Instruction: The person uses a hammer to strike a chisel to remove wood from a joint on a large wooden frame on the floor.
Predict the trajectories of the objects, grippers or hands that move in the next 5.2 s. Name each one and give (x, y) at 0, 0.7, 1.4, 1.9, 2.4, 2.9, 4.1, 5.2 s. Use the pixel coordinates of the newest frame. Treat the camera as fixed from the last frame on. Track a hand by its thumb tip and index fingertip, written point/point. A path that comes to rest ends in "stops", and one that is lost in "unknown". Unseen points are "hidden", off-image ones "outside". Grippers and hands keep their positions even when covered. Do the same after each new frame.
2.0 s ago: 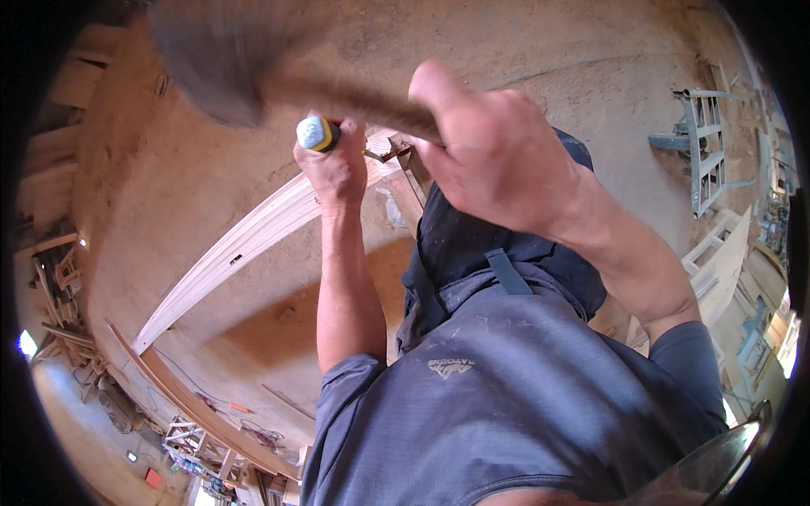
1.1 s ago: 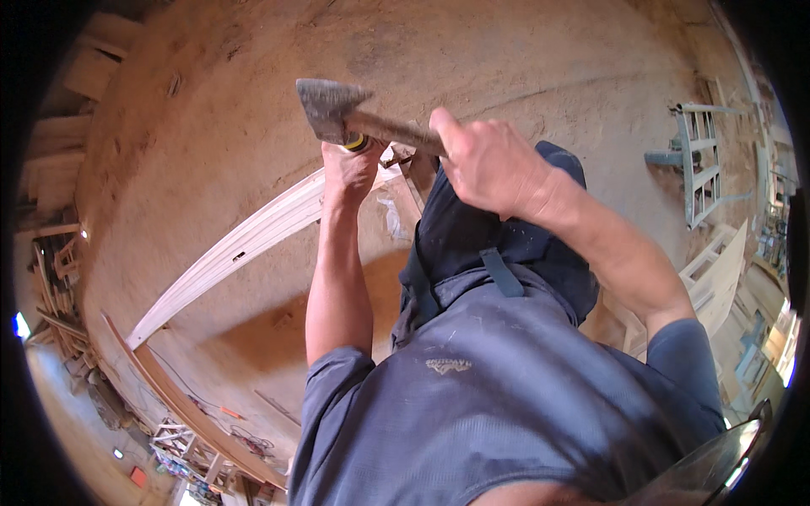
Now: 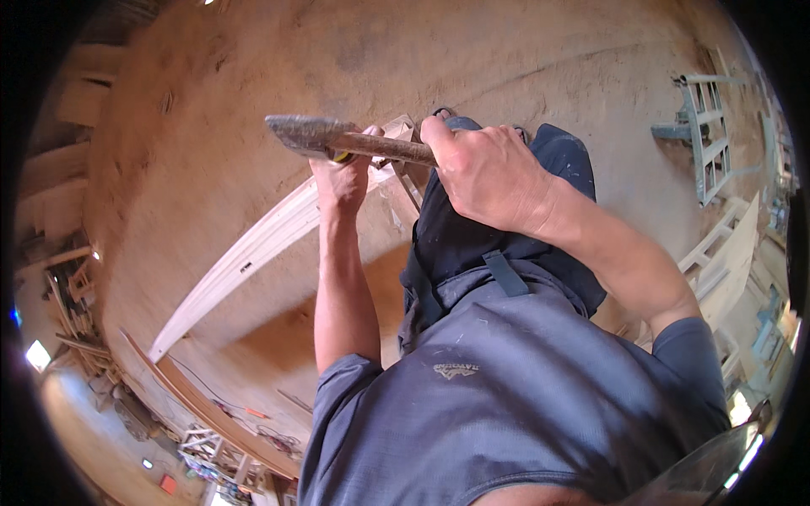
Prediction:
hatchet with wooden handle: (361, 144) (537, 187) (536, 182) (521, 169) (360, 149) (365, 155) (528, 194) (495, 198)
chisel with yellow and black handle: (342, 157) (371, 196) (319, 173) (329, 177) (339, 178) (343, 177) (319, 174) (391, 188)
left hand: (377, 132)/(365, 142) (375, 161)/(369, 179) (318, 154)/(316, 170) (342, 150)/(339, 162) (352, 137)/(349, 153) (370, 136)/(363, 151) (332, 159)/(331, 165) (405, 166)/(393, 170)
right hand: (445, 163)/(445, 141) (535, 222)/(535, 210) (532, 216)/(533, 203) (524, 200)/(528, 185) (458, 168)/(458, 149) (451, 172)/(458, 154) (533, 233)/(537, 222) (489, 212)/(490, 196)

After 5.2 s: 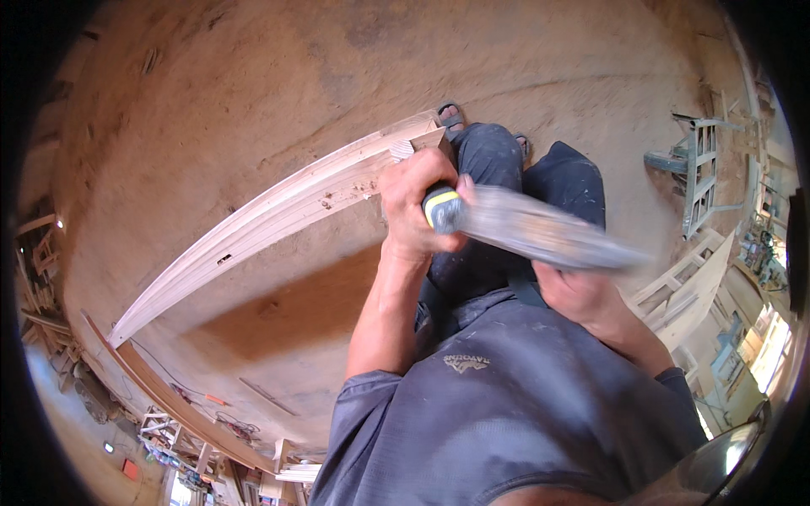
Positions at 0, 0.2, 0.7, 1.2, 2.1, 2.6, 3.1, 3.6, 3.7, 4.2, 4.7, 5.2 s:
hatchet with wooden handle: (551, 237) (533, 190) (508, 212) (565, 221) (557, 208) (438, 165) (446, 153) (514, 142) (550, 158) (559, 207) (560, 183) (500, 164)
chisel with yellow and black handle: (440, 206) (433, 188) (422, 189) (328, 187) (402, 198) (376, 182) (375, 164) (372, 149) (362, 118) (355, 158) (389, 174) (376, 165)
left hand: (459, 184)/(447, 186) (454, 173)/(438, 176) (455, 187)/(447, 176) (340, 213)/(331, 182) (438, 176)/(417, 176) (414, 146)/(403, 159) (421, 141)/(407, 154) (407, 128)/(400, 137) (385, 93)/(383, 102) (333, 149)/(332, 128) (418, 162)/(414, 162) (405, 150)/(393, 149)
right hand: (539, 247)/(549, 235) (548, 232)/(560, 229) (531, 239)/(545, 232) (555, 256)/(558, 242) (548, 246)/(550, 232) (527, 188)/(530, 163) (539, 184)/(542, 161) (545, 205)/(553, 188) (548, 212)/(554, 196) (548, 242)/(553, 233) (558, 223)/(562, 201) (540, 217)/(547, 204)

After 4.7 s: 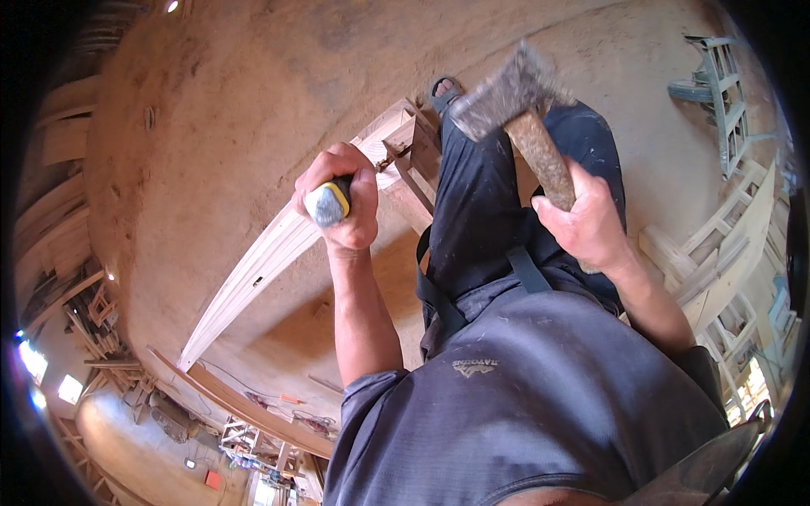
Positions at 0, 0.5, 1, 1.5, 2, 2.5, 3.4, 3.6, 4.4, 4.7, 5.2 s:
hatchet with wooden handle: (537, 149) (446, 153) (591, 176) (562, 173) (565, 167) (560, 167) (572, 175) (568, 175) (563, 174) (554, 168) (564, 170)
chisel with yellow and black handle: (335, 197) (326, 190) (289, 199) (329, 197) (287, 231) (337, 201) (270, 214) (299, 214) (304, 207) (295, 189) (311, 210)
left hand: (363, 176)/(357, 178) (349, 167)/(339, 169) (262, 190)/(270, 198) (341, 180)/(335, 183) (262, 236)/(266, 242) (358, 177)/(347, 182) (238, 226)/(244, 232) (270, 218)/(273, 224) (259, 205)/(275, 216) (269, 193)/(271, 202) (312, 186)/(307, 196)
right hand: (542, 198)/(544, 170) (510, 199)/(515, 183) (576, 217)/(588, 214) (557, 219)/(557, 191) (557, 211)/(566, 202) (552, 210)/(563, 206) (563, 218)/(567, 206) (561, 217)/(564, 203) (555, 215)/(558, 201) (548, 211)/(556, 203) (554, 211)/(562, 203)

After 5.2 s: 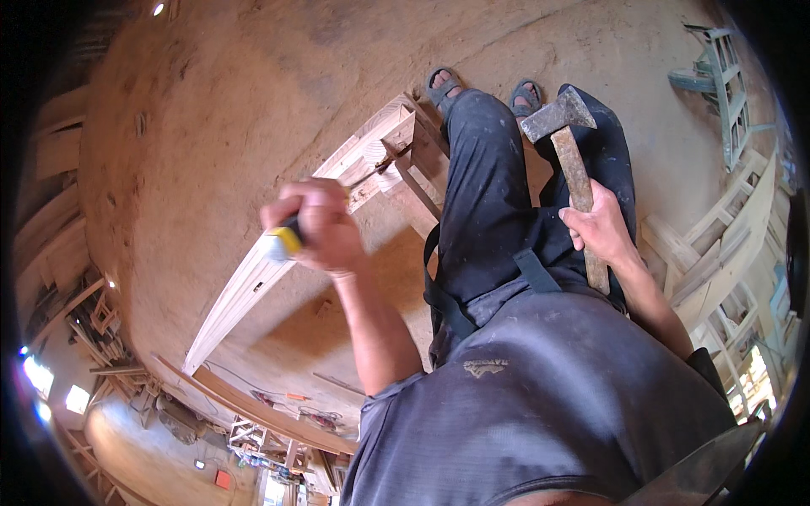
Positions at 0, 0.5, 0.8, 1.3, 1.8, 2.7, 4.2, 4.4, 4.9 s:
hatchet with wooden handle: (573, 168) (571, 168) (557, 148) (395, 233) (496, 169) (549, 169) (563, 91) (582, 98) (556, 97)
chisel with yellow and black handle: (310, 220) (294, 219) (324, 211) (372, 211) (325, 199) (317, 208) (388, 236) stops
left hand: (310, 194)/(305, 206) (265, 197)/(276, 217) (344, 164)/(347, 187) (399, 171)/(391, 189) (359, 169)/(354, 184) (316, 167)/(318, 187) (419, 223)/(405, 230) (410, 228)/(400, 230) (409, 230)/(397, 231)
right hand: (562, 210)/(571, 202) (562, 210)/(561, 191) (556, 199)/(553, 174) (511, 226)/(514, 213) (549, 222)/(555, 198) (554, 221)/(558, 200) (576, 128)/(567, 113) (591, 131)/(586, 122) (555, 135)/(562, 128)

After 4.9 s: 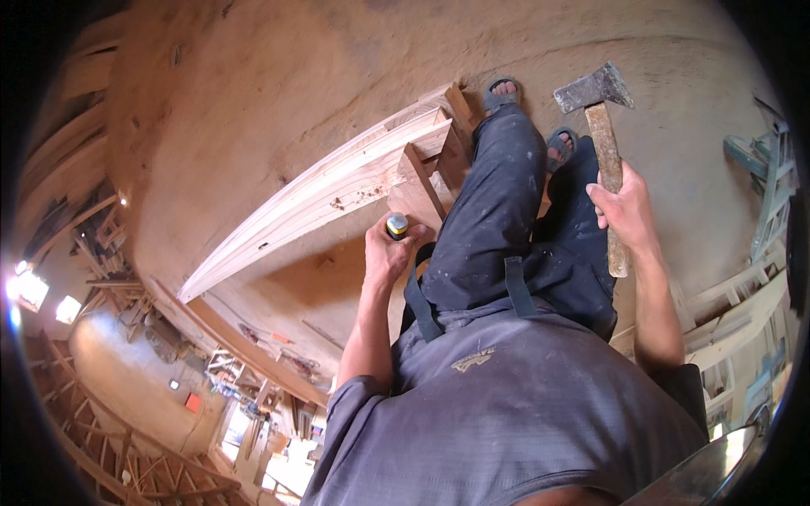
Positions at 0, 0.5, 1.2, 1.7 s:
hatchet with wooden handle: (604, 145) (562, 204) (536, 220) (529, 227)
chisel with yellow and black handle: (397, 226) (280, 242) (315, 251) (356, 245)
left hand: (420, 228)/(409, 225) (298, 236)/(257, 220) (322, 230)/(319, 237) (372, 209)/(364, 228)
right hand: (590, 184)/(598, 179) (541, 243)/(555, 238) (521, 269)/(529, 242) (516, 280)/(530, 266)

